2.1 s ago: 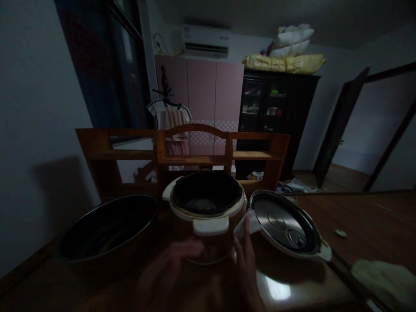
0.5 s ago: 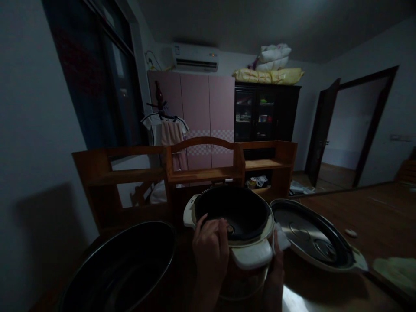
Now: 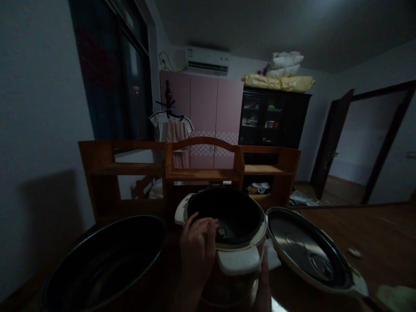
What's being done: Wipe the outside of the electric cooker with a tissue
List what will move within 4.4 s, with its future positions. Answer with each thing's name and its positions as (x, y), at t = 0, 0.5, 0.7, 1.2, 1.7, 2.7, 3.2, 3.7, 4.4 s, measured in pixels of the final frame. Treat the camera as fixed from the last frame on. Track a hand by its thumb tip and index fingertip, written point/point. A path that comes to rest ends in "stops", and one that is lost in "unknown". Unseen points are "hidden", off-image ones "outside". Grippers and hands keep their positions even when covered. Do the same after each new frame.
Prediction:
white tissue: (273, 252) (275, 256) (275, 249) (274, 259) (267, 267) (271, 261) (278, 237) (270, 269) (270, 260)
brown and white electric cooker: (226, 243) (233, 248) (234, 251) (237, 252) (236, 250) stops
left hand: (212, 225)/(223, 228) (211, 223)/(224, 227) (212, 224)/(225, 228) (213, 222)/(225, 229) (211, 224)/(224, 229) (209, 227)/(219, 235) (209, 230)/(215, 240) stops

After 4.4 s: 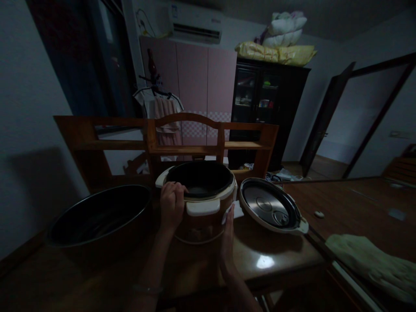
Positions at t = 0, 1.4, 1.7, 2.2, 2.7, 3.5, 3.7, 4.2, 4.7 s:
white tissue: (234, 211) (225, 231) (231, 222) (225, 216) (216, 223) (180, 241) (188, 247) (218, 221) (194, 229)
right hand: (230, 214)/(234, 205) (220, 234)/(226, 224) (226, 223)/(231, 216) (216, 229)/(226, 212) (200, 240)/(215, 218) (183, 258)/(181, 247) (190, 259)/(186, 254) (222, 236)/(213, 227) (199, 247)/(195, 234)

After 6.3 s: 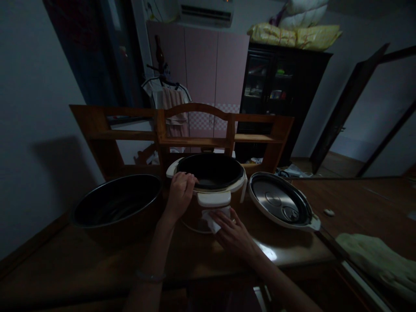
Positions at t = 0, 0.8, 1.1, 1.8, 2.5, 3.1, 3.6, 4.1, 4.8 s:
white tissue: (214, 219) (214, 219) (214, 219) (248, 199) (248, 193) (239, 210) (241, 202) (221, 221) (247, 196)
right hand: (217, 234)/(212, 230) (219, 234)/(215, 231) (219, 234)/(215, 231) (235, 215)/(247, 195) (240, 204)/(245, 189) (227, 223)/(236, 206) (226, 215)/(240, 198) (200, 241)/(218, 218) (235, 200)/(246, 190)

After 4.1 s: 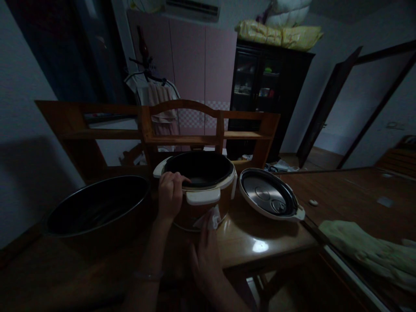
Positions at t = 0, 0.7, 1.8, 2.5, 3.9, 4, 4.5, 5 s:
white tissue: (211, 218) (236, 192) (232, 201) (187, 217) (190, 236) (198, 237) (222, 224) (232, 203)
right hand: (190, 240)/(208, 216) (224, 197)/(236, 186) (215, 215)/(228, 200) (196, 233)/(187, 225) (193, 241)/(192, 239) (204, 246)/(197, 248) (230, 234)/(219, 229) (239, 208)/(230, 197)

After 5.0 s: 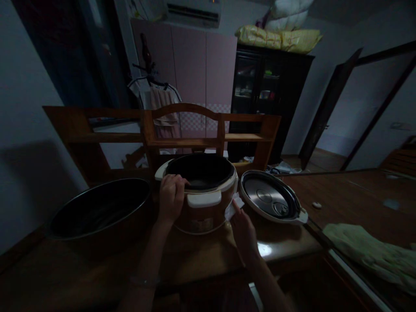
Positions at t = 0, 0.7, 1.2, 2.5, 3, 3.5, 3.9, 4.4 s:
white tissue: (234, 206) (244, 226) (237, 200) hidden (233, 206) (234, 207) stops
right hand: (240, 211)/(231, 200) (254, 229)/(242, 214) (241, 209)/(241, 195) unknown

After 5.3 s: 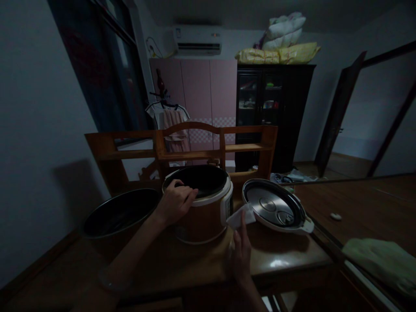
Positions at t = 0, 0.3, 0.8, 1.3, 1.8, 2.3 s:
white tissue: (240, 217) (214, 212) (213, 226) (206, 215) (205, 224) (207, 217)
left hand: (197, 192)/(192, 200) (193, 192)/(190, 200) (182, 190)/(188, 197) stops
right hand: (237, 233)/(243, 215) (211, 235)/(213, 213) (201, 246)/(206, 224) (190, 237)/(196, 214) (195, 246)/(194, 224) (194, 235)/(201, 212)

